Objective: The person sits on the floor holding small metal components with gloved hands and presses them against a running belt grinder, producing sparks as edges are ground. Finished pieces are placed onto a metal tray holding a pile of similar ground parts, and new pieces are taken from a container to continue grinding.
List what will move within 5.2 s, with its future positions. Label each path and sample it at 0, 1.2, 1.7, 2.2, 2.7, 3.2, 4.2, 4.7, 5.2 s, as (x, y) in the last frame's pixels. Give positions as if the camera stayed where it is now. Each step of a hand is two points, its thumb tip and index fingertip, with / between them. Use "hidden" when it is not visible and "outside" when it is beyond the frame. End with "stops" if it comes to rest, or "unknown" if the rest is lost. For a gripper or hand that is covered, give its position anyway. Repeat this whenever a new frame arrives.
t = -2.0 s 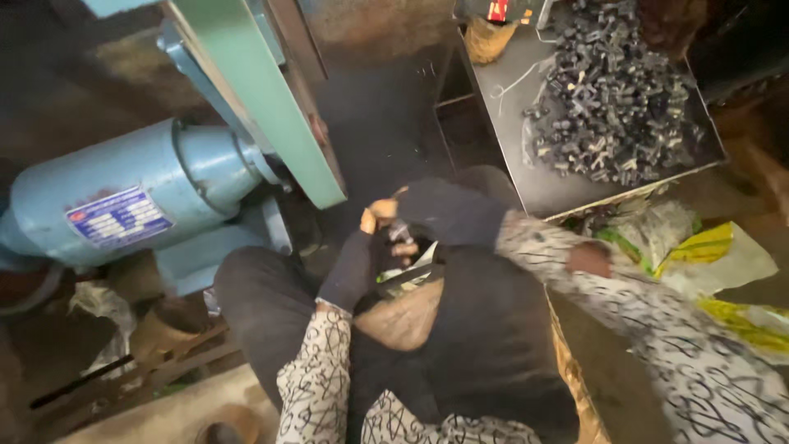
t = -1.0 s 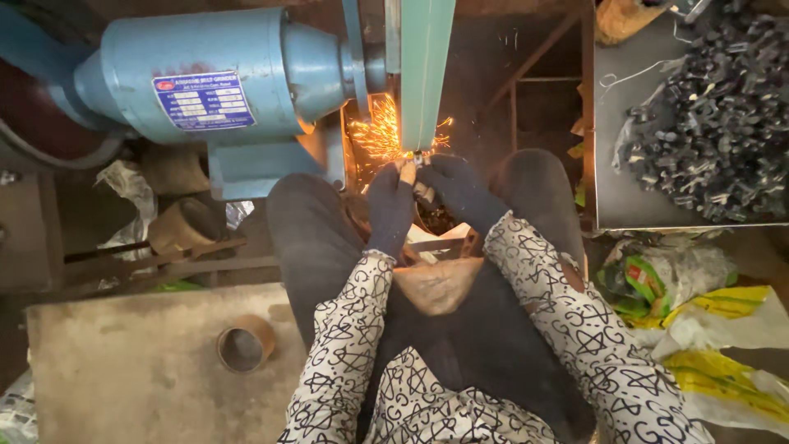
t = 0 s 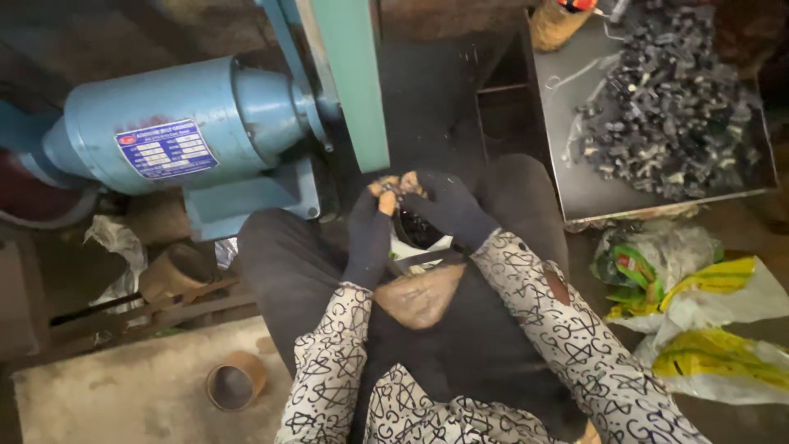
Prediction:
small metal cross piece: (397, 189) (401, 195) (393, 185) (403, 173) hidden hidden hidden hidden hidden
white string: (576, 74) (576, 74) (576, 74) (576, 74) (576, 74) (576, 74) (576, 74) (576, 74) (701, 103)
left hand: (387, 193)/(392, 182) (388, 195)/(390, 185) (381, 193)/(382, 184) (390, 190)/(382, 194) (418, 230)/(400, 219) (407, 243)/(392, 230) (429, 232)/(417, 220) stops
right hand: (403, 192)/(402, 186) (412, 204)/(406, 181) (401, 191)/(393, 193) (410, 177)/(402, 178) (569, 87)/(605, 75) (615, 16)/(640, 3) (558, 162)/(625, 117) (546, 126)/(546, 103) (722, 106)/(750, 102)

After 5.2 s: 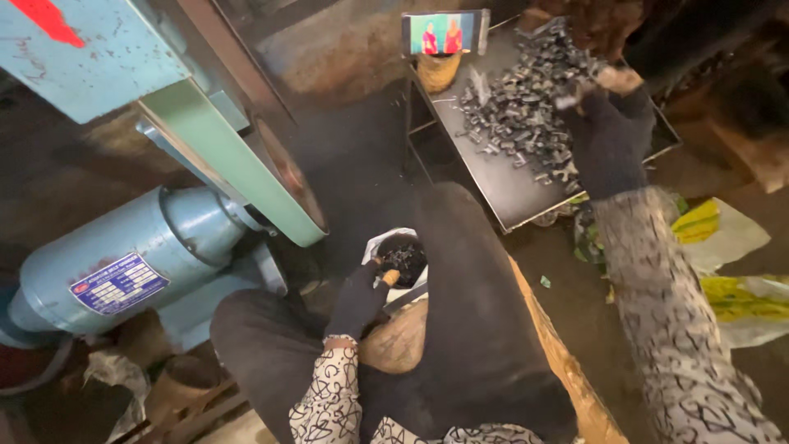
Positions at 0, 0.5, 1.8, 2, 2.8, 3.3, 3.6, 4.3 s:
small metal cross piece: hidden hidden hidden hidden (418, 156) (342, 271) (344, 267) (344, 240)
left hand: (393, 275)/(383, 263) (396, 281)/(385, 270) (397, 281)/(387, 277) (391, 285)/(380, 276) (378, 257)/(391, 257) (327, 264)/(318, 253) (331, 259)/(321, 249) (338, 253)/(341, 249)
right hand: (587, 98)/(605, 90) (516, 126)/(531, 116) (550, 222)/(563, 194) (488, 115)/(499, 82) (412, 151)/(414, 128) (340, 285)/(346, 286) (348, 276)/(349, 283) (354, 250)/(356, 241)

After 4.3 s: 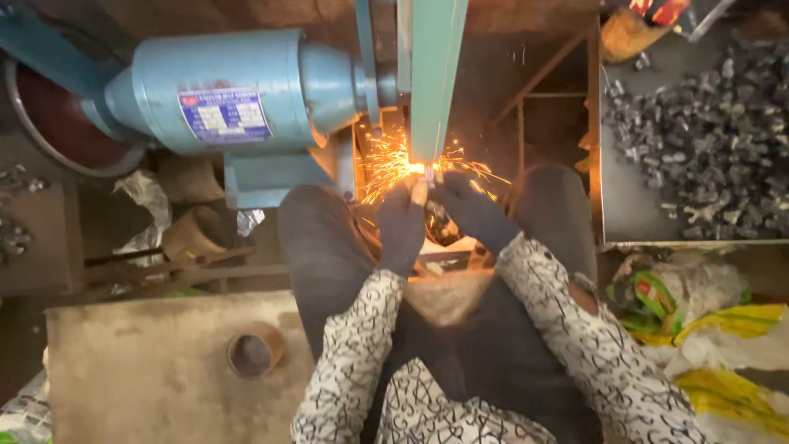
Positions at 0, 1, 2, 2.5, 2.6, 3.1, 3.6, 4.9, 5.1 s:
small metal cross piece: (430, 174) (439, 168) (445, 171) (435, 189) (432, 185) (441, 170) hidden hidden hidden
left hand: (424, 184)/(426, 182) (431, 185)/(432, 181) (431, 181)/(432, 178) (423, 194)/(420, 176) (421, 191)/(414, 173) (423, 186)/(421, 180) (463, 237)/(453, 217) (419, 185)/(420, 175) (421, 183)/(420, 176)
right hand: (434, 188)/(437, 181) (443, 180)/(433, 172) (455, 178)/(451, 178) (445, 197)/(440, 201) (442, 189)/(436, 195) (449, 170)/(446, 174) (602, 93)/(614, 76) (432, 188)/(426, 184) (430, 187)/(431, 190)

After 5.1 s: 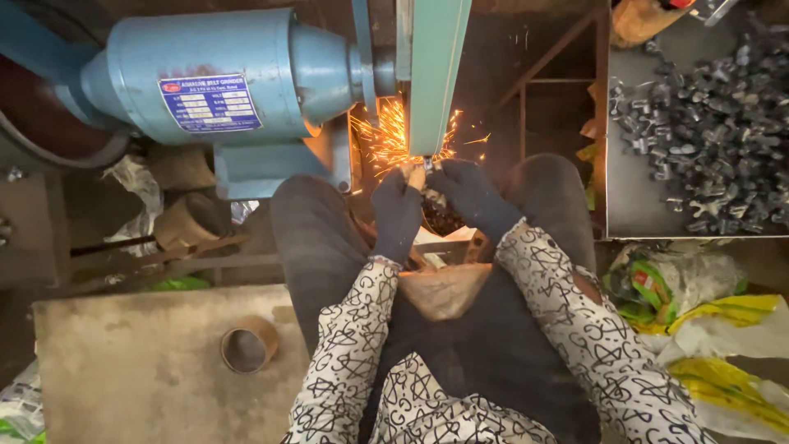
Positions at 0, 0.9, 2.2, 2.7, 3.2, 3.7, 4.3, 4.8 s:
small metal cross piece: (428, 164) (439, 167) (443, 180) (430, 169) (441, 156) hidden hidden hidden
small metal cross piece: hidden hidden hidden hidden hidden hidden (447, 182) (428, 166)
left hand: (419, 174)/(418, 167) (432, 179)/(434, 168) (428, 181)/(432, 170) (418, 179)/(415, 166) (427, 169)/(423, 169) (463, 226)/(453, 211) (420, 179)/(435, 176) (415, 174)/(422, 161)
right hand: (429, 178)/(429, 181) (448, 180)/(445, 173) (454, 191)/(449, 174) (438, 176)/(434, 177) (449, 164)/(444, 158) (606, 99)/(617, 80) (449, 187)/(447, 176) (431, 184)/(422, 184)

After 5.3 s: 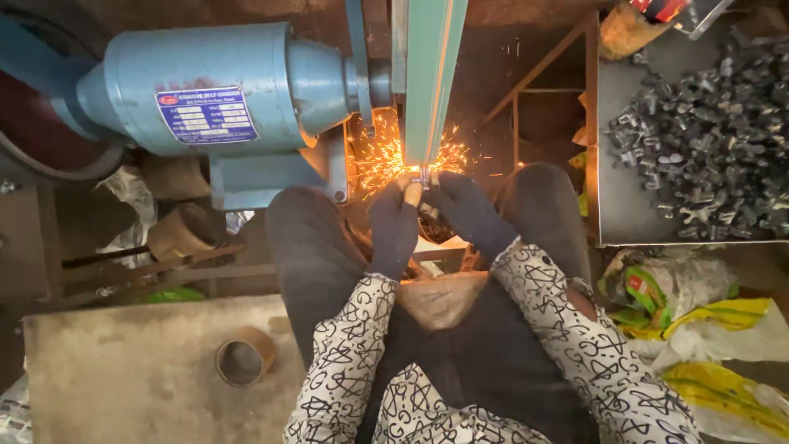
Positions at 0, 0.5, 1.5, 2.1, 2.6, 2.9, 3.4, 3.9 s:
left hand: (415, 186)/(418, 180) (426, 185)/(432, 181) (422, 183)/(421, 178) (416, 191)/(411, 175) (419, 184)/(414, 182) (421, 188)/(421, 187) (456, 232)/(447, 217) (430, 185)/(448, 192)
right hand: (426, 192)/(424, 196) (438, 181)/(432, 184) (443, 176)/(442, 177) (439, 200)/(430, 198) (441, 176)/(433, 182) (459, 164)/(454, 164) (605, 142)/(608, 134) (462, 208)/(452, 181)

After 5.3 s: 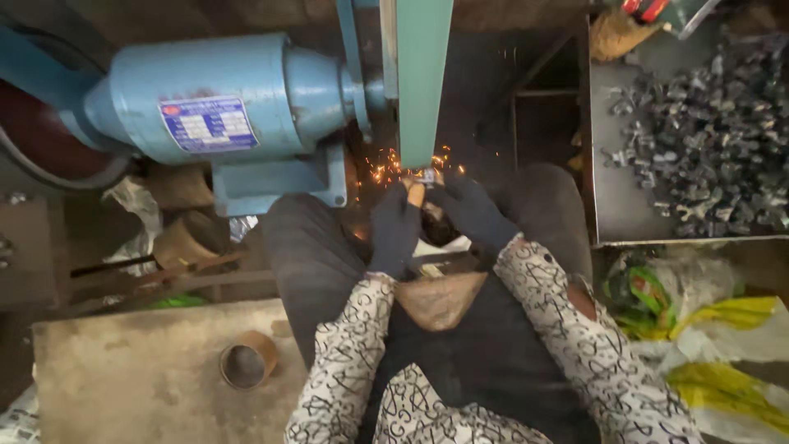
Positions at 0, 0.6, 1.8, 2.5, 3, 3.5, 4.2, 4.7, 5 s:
small metal cross piece: (427, 176) (428, 186) (431, 196) (434, 172) hidden hidden hidden hidden hidden
left hand: (416, 186)/(418, 181) (424, 191)/(428, 181) (420, 196)/(418, 180) (415, 181)/(413, 176) (449, 233)/(440, 225) (450, 210)/(449, 204) (409, 188)/(416, 177) (414, 185)/(418, 186) (420, 187)/(419, 179)
right hand: (433, 187)/(427, 184) (439, 194)/(437, 184) (440, 207)/(434, 196) (443, 171)/(436, 174) (610, 110)/(609, 86) (547, 117)/(555, 108) (424, 200)/(416, 204) (424, 188)/(424, 194) (434, 186)/(426, 183)

